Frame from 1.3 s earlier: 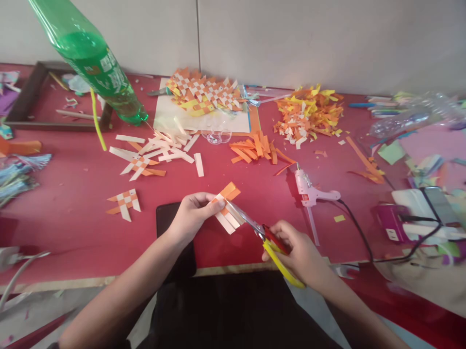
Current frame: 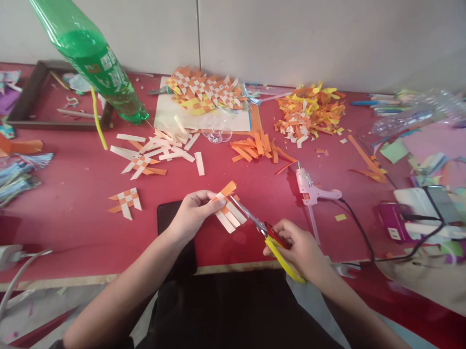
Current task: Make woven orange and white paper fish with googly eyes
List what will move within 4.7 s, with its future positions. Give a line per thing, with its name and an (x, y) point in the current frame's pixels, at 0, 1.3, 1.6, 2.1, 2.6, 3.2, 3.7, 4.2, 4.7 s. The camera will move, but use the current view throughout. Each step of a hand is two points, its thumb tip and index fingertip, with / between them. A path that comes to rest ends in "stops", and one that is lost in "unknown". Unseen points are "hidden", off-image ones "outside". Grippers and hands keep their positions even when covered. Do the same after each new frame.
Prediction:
woven orange and white paper fish: (226, 205) (220, 197) (222, 198) (223, 200) (223, 200) (222, 200) (223, 201) (221, 200) (218, 200)
scissors with yellow and red handles: (266, 233) (265, 233) (264, 231) (265, 231) (266, 230) (264, 232) (264, 233) (263, 233) (273, 223)
left hand: (224, 199)/(221, 205) (225, 198)/(217, 196) (225, 198)/(217, 194) (225, 199)/(216, 193) (225, 199)/(214, 194) (225, 200)/(215, 196) (227, 202)/(217, 197) (225, 200)/(216, 197) (223, 199)/(215, 192)
right hand: (264, 244)/(275, 238) (264, 245)/(273, 236) (263, 243)/(275, 237) (265, 243)/(277, 235) (265, 242)/(277, 232) (262, 243)/(273, 234) (261, 246)/(273, 236) (261, 245)/(273, 239) (269, 234)/(280, 230)

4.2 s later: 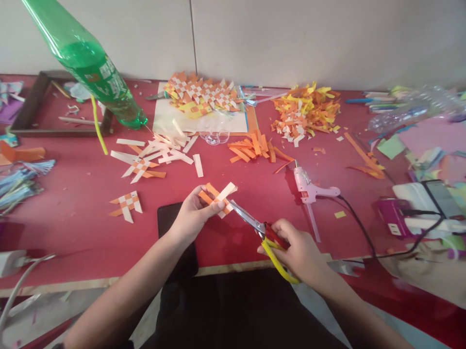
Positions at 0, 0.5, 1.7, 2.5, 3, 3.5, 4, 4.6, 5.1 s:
scissors with yellow and red handles: (263, 233) (272, 222) (280, 242) (277, 241) (277, 242) (277, 243) (283, 236) (285, 239) (281, 251)
right hand: (261, 244)/(272, 238) (268, 233)/(280, 229) (277, 255)/(284, 247) (274, 258)/(282, 247) (274, 259)/(282, 248) (274, 259)/(285, 249) (276, 250)/(290, 244) (279, 252)/(287, 243) (277, 263)/(286, 256)

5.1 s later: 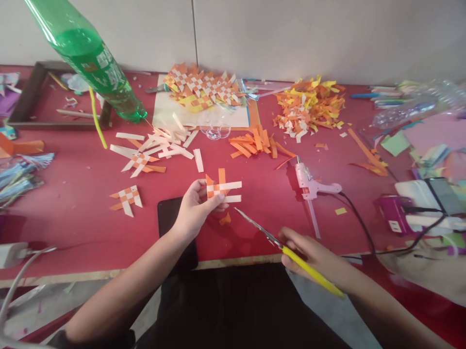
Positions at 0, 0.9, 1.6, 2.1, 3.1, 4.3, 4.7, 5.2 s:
woven orange and white paper fish: (217, 190) (222, 193) (222, 194) (222, 194) (219, 192) (224, 195) stops
scissors with yellow and red handles: (280, 246) (279, 240) (277, 239) (276, 239) (283, 238) stops
left hand: (224, 193)/(215, 186) (229, 197)/(220, 189) (229, 198)/(223, 190) (228, 198)/(222, 191) (223, 193)/(215, 192) (229, 199)/(222, 197) stops
right hand: (276, 257)/(286, 251) (275, 253)/(280, 248) (270, 248)/(285, 248) (269, 249)/(289, 247) (277, 250)/(285, 246) (274, 246)/(286, 243) stops

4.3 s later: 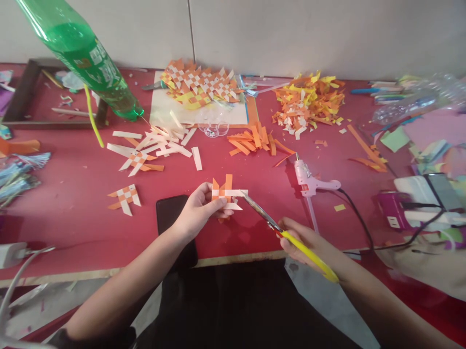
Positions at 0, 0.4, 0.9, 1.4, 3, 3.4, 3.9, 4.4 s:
scissors with yellow and red handles: (280, 231) (280, 231) (280, 232) (280, 232) hidden (286, 241) (281, 244) (280, 242)
left hand: (228, 197)/(221, 195) (229, 198)/(222, 196) (229, 198)/(222, 197) (228, 198)/(222, 195) (228, 195)/(225, 185) stops

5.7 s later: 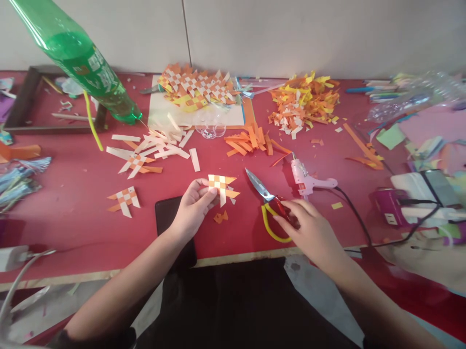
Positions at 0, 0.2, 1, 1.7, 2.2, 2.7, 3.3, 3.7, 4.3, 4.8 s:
woven orange and white paper fish: (220, 186) (222, 188) (203, 171) (201, 173) (198, 171) (199, 173) (231, 202) (231, 211) stops
bunch of orange paper offcuts: (221, 217) (221, 217) (221, 217) (218, 213) (218, 220) (240, 181) hidden hidden hidden hidden
left hand: (217, 188)/(212, 187) (218, 189)/(216, 186) (201, 180)/(196, 181) (203, 180)/(199, 180) (200, 181)/(195, 181) (201, 181)/(197, 182) (222, 201)/(220, 193) (216, 209)/(215, 197) (220, 216)/(222, 205) (222, 161)/(214, 147)
right hand: (280, 215)/(281, 205) (269, 207)/(268, 203) (237, 197)/(229, 193) (221, 221)/(215, 203) (219, 217)/(214, 224) (241, 177)/(238, 180) (294, 113)/(296, 105) (270, 134)/(262, 138) (239, 177)/(245, 183) (296, 106)/(300, 99)

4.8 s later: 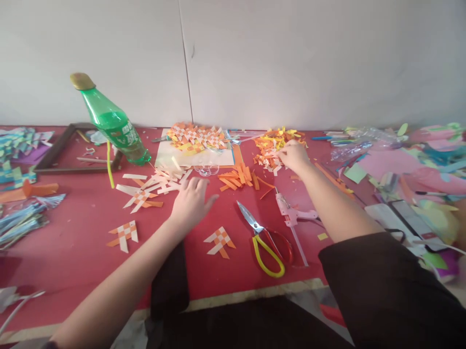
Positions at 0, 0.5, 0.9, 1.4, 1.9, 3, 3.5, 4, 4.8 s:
clear flower-shaped tray of googly eyes: (206, 167) (207, 166) (209, 165) (218, 217) (219, 220) (222, 212) (224, 209) (224, 211) (211, 195)
left hand: (216, 196)/(209, 184) (214, 178)/(201, 155) (212, 173)/(200, 154) (227, 232)/(212, 199) (228, 239)/(216, 214) (230, 231)/(219, 211) (227, 226)/(218, 206) (230, 232)/(217, 212) (215, 212)/(198, 197)
right hand: (274, 151)/(276, 146) (275, 157)/(277, 151) (260, 162)/(258, 154) (225, 223)/(232, 228) (232, 231)/(232, 235) (229, 230)/(230, 233) (233, 227)/(231, 226) (231, 234)/(231, 231) (229, 222)/(228, 225)

